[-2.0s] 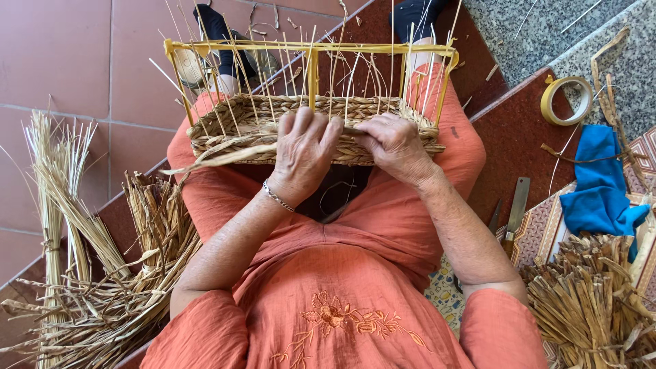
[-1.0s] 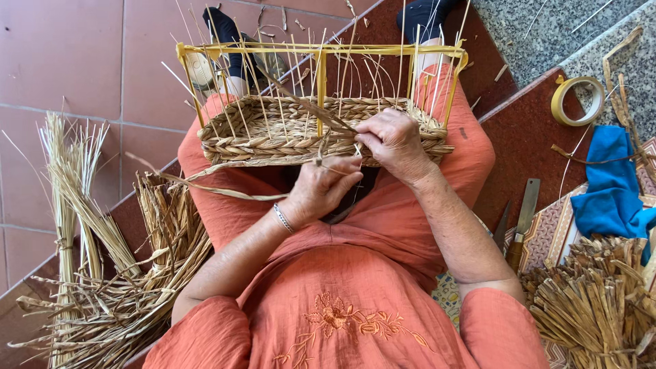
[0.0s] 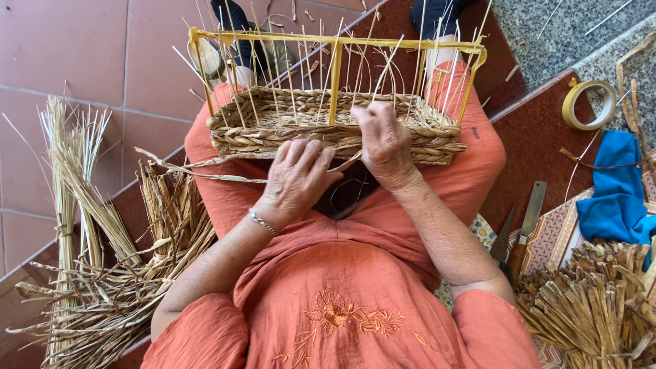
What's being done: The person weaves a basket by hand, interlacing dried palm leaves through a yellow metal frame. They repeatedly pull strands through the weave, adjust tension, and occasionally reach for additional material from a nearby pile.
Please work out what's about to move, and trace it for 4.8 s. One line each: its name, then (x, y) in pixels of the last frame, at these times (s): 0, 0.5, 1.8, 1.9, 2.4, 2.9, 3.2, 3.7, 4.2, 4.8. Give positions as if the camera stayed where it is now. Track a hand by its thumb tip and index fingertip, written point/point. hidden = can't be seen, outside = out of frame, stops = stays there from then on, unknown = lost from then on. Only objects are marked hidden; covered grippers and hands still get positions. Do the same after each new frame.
dried palm leaf weaving strands: (340, 167) (249, 132) (221, 121) (231, 125) (239, 126) (228, 124) (230, 126) (228, 132) (245, 129) (306, 181)
left hand: (326, 163)/(323, 141) (311, 134)/(319, 126) (300, 136)/(303, 127) (300, 142)/(305, 135) (326, 157)/(319, 151) (307, 113)/(304, 101) (329, 112)/(329, 108) (323, 107)/(320, 102) (294, 144)/(278, 115) (291, 204)/(286, 202)
right hand: (363, 119)/(357, 108) (356, 141)/(350, 126) (349, 127)/(353, 129) (347, 119)/(353, 120) (343, 120)/(335, 115) (344, 114)/(346, 110) (347, 108)/(357, 91) (340, 124)/(335, 117) (336, 122)/(337, 101) (336, 116)/(339, 97)

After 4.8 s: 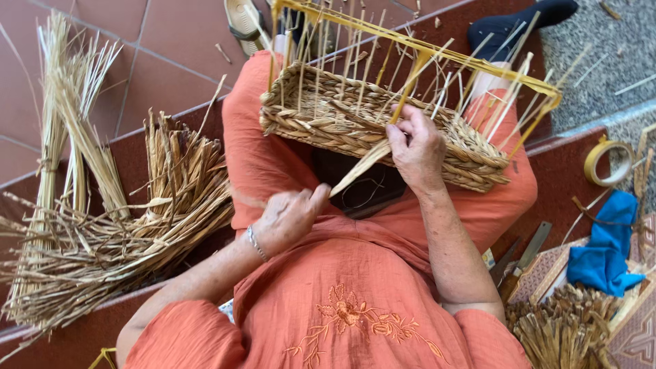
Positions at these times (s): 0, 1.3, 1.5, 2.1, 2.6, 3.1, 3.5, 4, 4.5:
dried palm leaf weaving strands: (343, 182) (300, 177) (301, 145) (305, 135) (304, 114) (363, 73) (321, 91) (307, 103) (292, 137)
left hand: (321, 201)/(316, 197) (259, 147)/(255, 141) (358, 150)/(359, 141) (334, 168)/(335, 155) (322, 118)/(336, 105) (384, 108)/(380, 100) (328, 132)/(348, 140) (340, 155)/(342, 117) (325, 137)/(333, 130)
right hand: (390, 126)/(397, 108) (391, 125)/(404, 102) (402, 127)/(408, 109) (389, 131)/(385, 122) (379, 139)/(379, 125) (386, 136)/(387, 127) (379, 127)/(379, 115) (376, 125)/(377, 124) (371, 123)/(374, 111)

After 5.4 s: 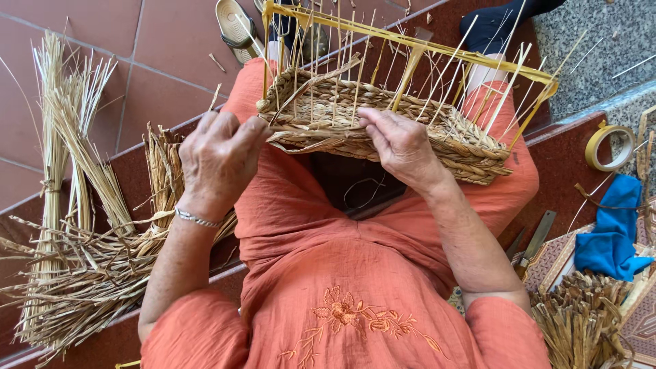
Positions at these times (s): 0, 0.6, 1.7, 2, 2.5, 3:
woven basket with yellow metal frame: (392, 107) (391, 104) (392, 102) (379, 95) (373, 89) (378, 88)
dried palm leaf weaving strands: (302, 131) (299, 114) (301, 145) (280, 141) (289, 132) (290, 130)
left hand: (276, 129)/(263, 130) (358, 101)/(353, 90) (276, 155)/(274, 153) (194, 152)/(185, 165) (227, 157)/(222, 153) (158, 135)/(153, 140)
right hand: (366, 134)/(361, 116) (371, 130)/(369, 117) (359, 119)/(359, 116) (362, 105)/(364, 104) (370, 100)/(373, 99) (367, 99)/(371, 99)

